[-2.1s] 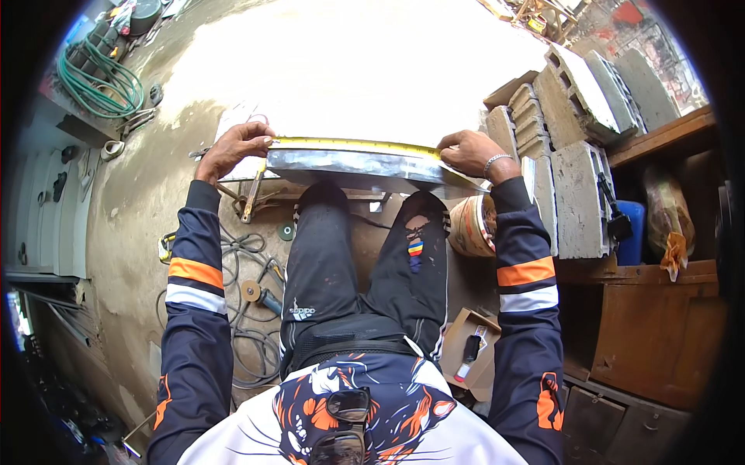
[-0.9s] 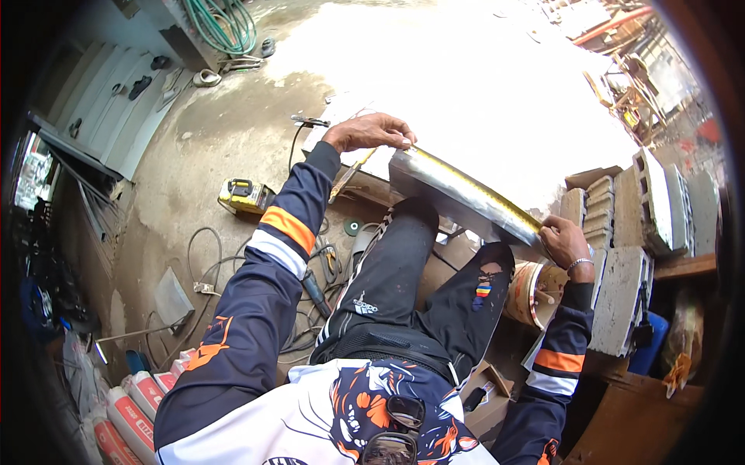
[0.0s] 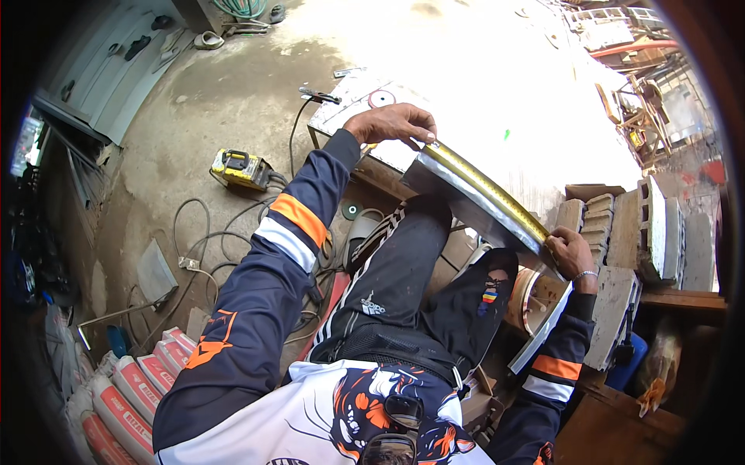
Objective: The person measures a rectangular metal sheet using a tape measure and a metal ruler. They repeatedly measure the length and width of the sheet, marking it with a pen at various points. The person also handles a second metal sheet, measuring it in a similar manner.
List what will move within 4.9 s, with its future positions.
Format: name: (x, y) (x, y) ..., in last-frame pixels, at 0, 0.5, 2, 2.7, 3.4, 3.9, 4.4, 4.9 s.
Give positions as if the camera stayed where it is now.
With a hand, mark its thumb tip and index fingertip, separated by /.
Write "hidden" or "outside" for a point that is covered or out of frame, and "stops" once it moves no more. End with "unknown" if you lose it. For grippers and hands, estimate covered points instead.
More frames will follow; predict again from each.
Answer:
yellow and black tape measure: (552, 242) (551, 241) (547, 236) (549, 236) (557, 347) (483, 379) (530, 375) (533, 278)
smaller folded galvanized metal sheet: (477, 205) (483, 208) (494, 214) (492, 216) (495, 209) (500, 221) (576, 233) (565, 202)
left hand: (434, 138)/(434, 140) (430, 136)/(427, 138) (421, 130)/(419, 131) (422, 132)/(421, 132) (438, 192)/(449, 136) (443, 182)/(454, 158) (544, 190)/(547, 158) (569, 190)/(554, 182)
right hand: (554, 239)/(554, 239) (552, 238)/(550, 236) (546, 233)/(541, 231) (550, 235)/(544, 232) (559, 355)/(571, 347) (493, 361)/(487, 357) (554, 368)/(546, 350) (553, 270)/(540, 251)

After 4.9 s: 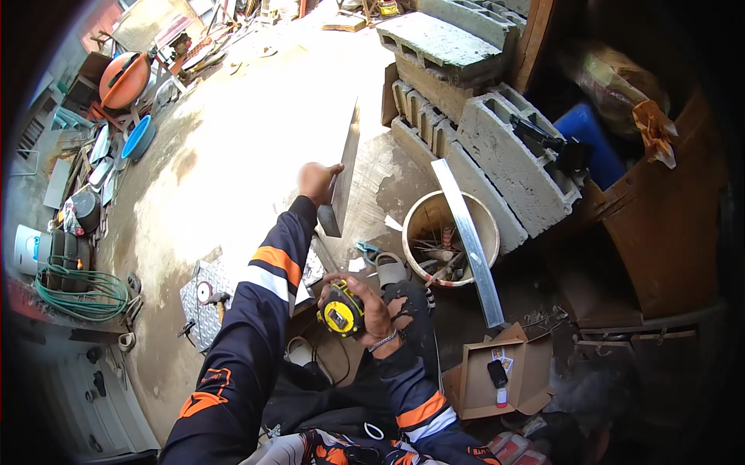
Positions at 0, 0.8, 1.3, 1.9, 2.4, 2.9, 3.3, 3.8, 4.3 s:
yellow and black tape measure: (341, 312) (374, 289) (377, 285) (341, 303) (292, 371) (289, 368) (312, 323) (318, 316) (310, 325)
smaller folded galvanized metal sheet: (341, 180) (407, 155) stops
small white marking chalk: hidden (476, 257) (476, 257) (476, 257) (482, 257) (483, 236) (301, 303) (320, 267) hidden
left hand: (334, 167)/(321, 180) (418, 162)/(415, 162) (405, 181)/(396, 182) (330, 284)/(344, 280) (279, 355)/(290, 355) (275, 352)/(287, 351) (295, 304)/(311, 300) (311, 303)/(328, 295) (313, 317)/(329, 316)
right hand: (348, 282)/(325, 283) (390, 276)/(369, 273) (401, 267)/(375, 261) (361, 275)/(368, 261) (485, 261)/(494, 250) (479, 239)/(481, 237) (304, 323)/(308, 297) (325, 273)/(329, 256) (435, 170)/(446, 155)

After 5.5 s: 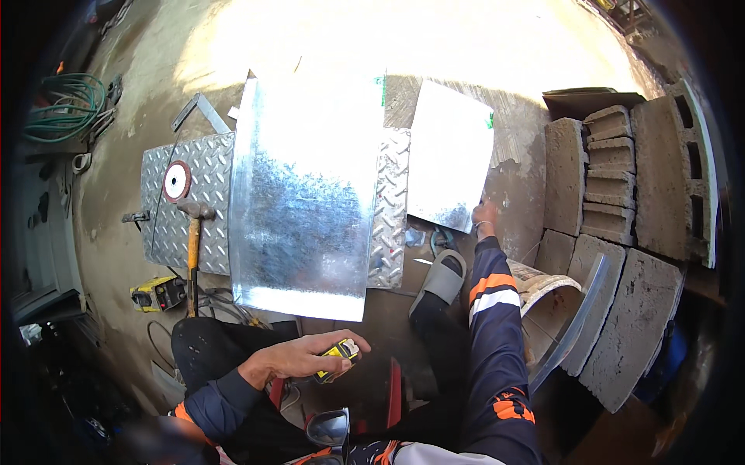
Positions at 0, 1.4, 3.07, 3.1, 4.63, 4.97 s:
yellow and black tape measure: (338, 359) (472, 384) (238, 452) (225, 445) (191, 368) (201, 347)
smaller folded galvanized metal sheet: (449, 155) (481, 316) hidden hidden hidden hidden
larger galvanized metal sheet with red print: (305, 195) (307, 180) (326, 211) (323, 212) (308, 239) (300, 235)
left hand: (353, 367)/(366, 353) (379, 274)/(364, 266) (185, 281)/(191, 259) (188, 285)/(190, 256) (157, 306)/(186, 307) (171, 301)/(173, 307)
right hand: (478, 205)/(478, 197) (501, 394)/(494, 339) outside/(216, 419) outside/(201, 410) (209, 394)/(165, 336) (217, 381)/(179, 317)

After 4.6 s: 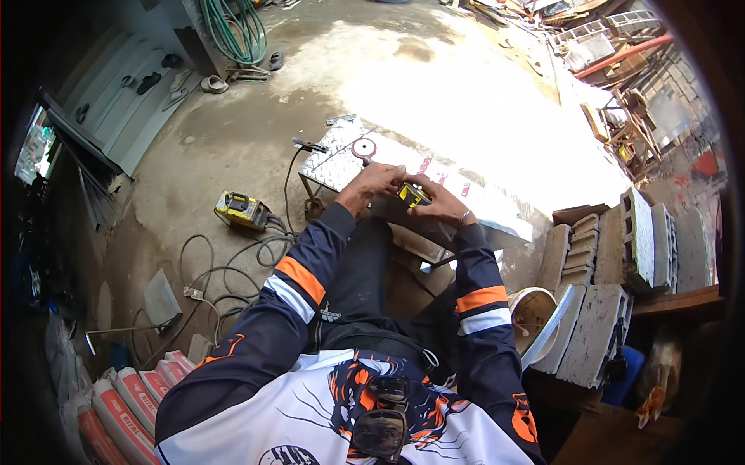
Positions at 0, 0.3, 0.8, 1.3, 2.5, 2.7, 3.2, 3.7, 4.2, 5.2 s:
yellow and black tape measure: (411, 195) (415, 194) (421, 196) (424, 197) (515, 228) (514, 228) (513, 225) (508, 222) (502, 217) (538, 242)
small white marking chalk: hidden hidden (387, 170) hidden hidden hidden (335, 191) hidden hidden hidden
left hand: (404, 168)/(405, 182) (406, 173)/(400, 177) (385, 164)/(386, 166) (411, 189)/(405, 198) (343, 181)/(343, 186) (346, 180)/(346, 186) (349, 181)/(347, 185) (355, 185)/(356, 188) (358, 191)/(357, 197) (377, 181)/(361, 166)
right hand: (411, 211)/(403, 178) (413, 211)/(403, 181) (424, 215)/(409, 185) (427, 209)/(414, 185) (515, 230)/(506, 222) (516, 230)/(507, 223) (513, 225)/(509, 221) (506, 222)/(504, 218) (500, 214)/(504, 213) (552, 226)/(545, 224)

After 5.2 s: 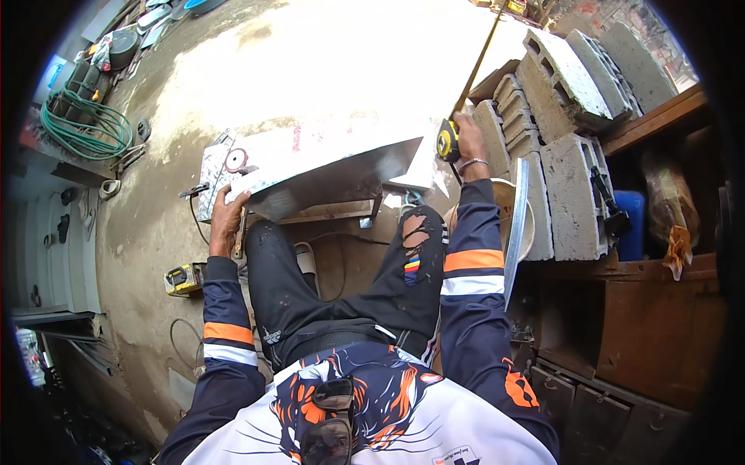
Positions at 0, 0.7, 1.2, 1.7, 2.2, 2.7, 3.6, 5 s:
yellow and black tape measure: (448, 141) (428, 225) stops
left hand: (248, 191)/(232, 184) (240, 201)/(227, 195) (229, 204)/(218, 199) (223, 207)/(218, 205) (220, 211)/(217, 210) (218, 210)/(217, 211) (222, 208)/(219, 210) (225, 209)/(217, 202)
right hand: (453, 115)/(445, 118) (427, 219)/(428, 224) stops

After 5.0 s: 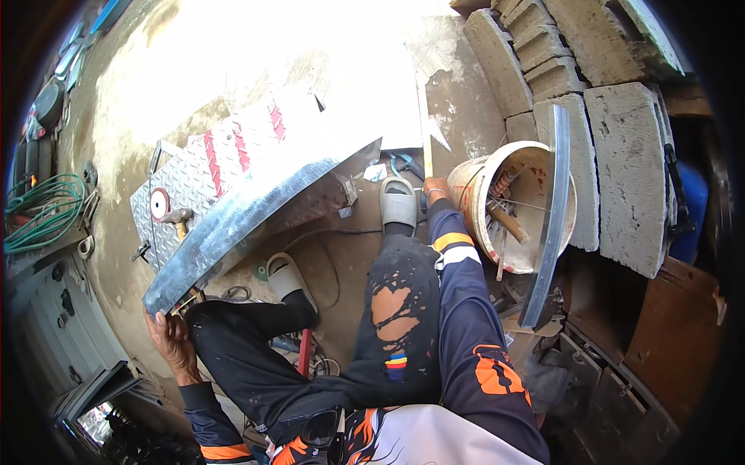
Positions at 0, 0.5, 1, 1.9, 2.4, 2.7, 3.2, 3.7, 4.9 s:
yellow and black tape measure: (427, 192) (426, 194) (425, 193) (423, 192) (431, 168) (481, 162) (315, 205) (347, 154) (327, 152)
larger galvanized metal sheet with red print: (258, 184) (259, 184) (260, 182) (259, 182) (257, 190) (242, 191) (200, 240) (207, 242) (214, 228)
left hand: (156, 313)/(149, 295) (154, 315)/(155, 299) (153, 315)/(154, 298) (153, 316)/(154, 298) (165, 307)/(154, 289) (174, 298)/(162, 280) (178, 292)/(166, 270) (182, 292)/(166, 266) (172, 291)/(163, 266)
right hand: (429, 179)/(434, 183) (428, 182)/(434, 183) (428, 180)/(431, 184) (428, 177)/(431, 182) (431, 143)/(430, 148) (472, 123)/(472, 130) (301, 219)/(321, 195) (331, 162)/(353, 139) (308, 159)/(327, 137)

